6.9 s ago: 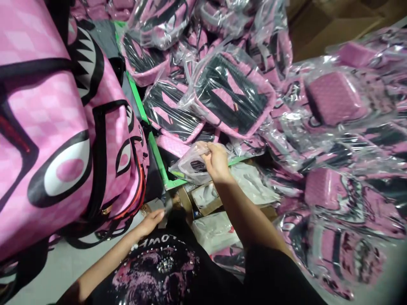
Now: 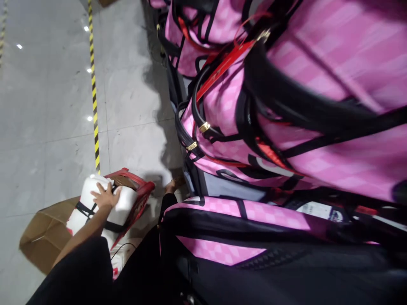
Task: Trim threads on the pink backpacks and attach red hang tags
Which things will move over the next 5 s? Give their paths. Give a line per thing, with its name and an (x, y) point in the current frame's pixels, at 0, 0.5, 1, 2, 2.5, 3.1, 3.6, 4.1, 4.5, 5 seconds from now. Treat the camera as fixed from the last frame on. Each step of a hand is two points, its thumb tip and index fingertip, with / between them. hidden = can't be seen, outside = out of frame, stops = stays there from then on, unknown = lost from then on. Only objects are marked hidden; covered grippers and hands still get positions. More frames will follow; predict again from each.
pink shark backpack with black back panel: hidden hidden (243, 287) outside outside outside outside outside outside outside

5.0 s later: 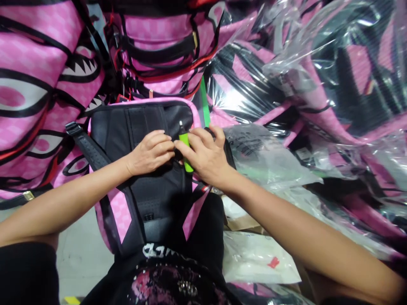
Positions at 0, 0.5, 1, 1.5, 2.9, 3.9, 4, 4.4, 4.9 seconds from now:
pink shark backpack with black back panel: (146, 174) (143, 173) (145, 172) (148, 175) (145, 163) (142, 158) (142, 158) (145, 168) (76, 274)
lime green pen-shaped tool: (186, 150) (180, 147) (179, 143) (217, 135) (205, 168) (203, 167) (209, 167) (206, 179) hidden
left hand: (169, 158)/(174, 155) (167, 157)/(168, 155) (167, 156)/(168, 152) (177, 172)/(182, 157) (180, 165)/(177, 165) (181, 167)/(180, 162) (181, 167)/(180, 161) (174, 163)/(174, 151) unknown
right hand: (181, 151)/(175, 143) (180, 150)/(169, 143) (183, 145)/(170, 137) (199, 118)/(200, 108) (183, 163)/(187, 168) (183, 163)/(187, 168) (183, 163)/(187, 168) (185, 176)/(189, 174) unknown

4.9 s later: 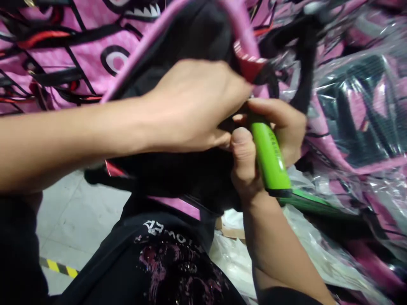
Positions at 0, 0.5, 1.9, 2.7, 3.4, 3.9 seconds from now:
pink shark backpack with black back panel: (184, 110) (188, 168) (186, 166) (181, 167) stops
lime green pen-shaped tool: (270, 158) (191, 168) (196, 149) (188, 152) stops
right hand: (228, 132)/(236, 109) (180, 160)/(175, 150) (191, 151)/(185, 150) (188, 154)/(180, 153) (182, 150)/(183, 151) (182, 151)/(182, 151)

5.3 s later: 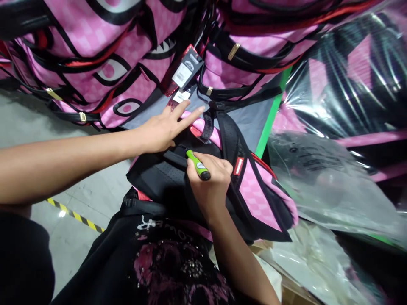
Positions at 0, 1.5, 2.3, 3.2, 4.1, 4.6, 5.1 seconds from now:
pink shark backpack with black back panel: (207, 182) (193, 173) (192, 177) (196, 184) (222, 192) (218, 196) (199, 190)
lime green pen-shaped tool: (198, 164) (183, 158) (184, 159) hidden hidden hidden hidden
clear printed plastic bag: (324, 182) (324, 182) (324, 182) (348, 181) (332, 174) (331, 173) (330, 172)
left hand: (170, 144)/(205, 108) (167, 138)/(192, 102) (166, 136)/(191, 104) (176, 135)/(193, 103) (174, 141)/(199, 104) (174, 141)/(198, 102) (178, 138)/(194, 103)
right hand: (192, 160)/(190, 157) (177, 156)/(174, 149) (177, 156)/(174, 149) (374, 237)/(369, 229) (329, 172)/(318, 170) unknown

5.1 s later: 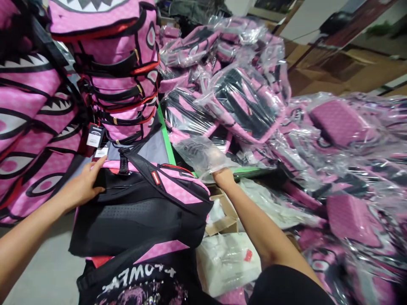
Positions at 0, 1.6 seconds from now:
clear printed plastic bag: (203, 156) (174, 168)
left hand: (104, 185)/(104, 157) (98, 210)/(88, 198)
right hand: (210, 171)/(213, 170) (118, 194)/(119, 197)

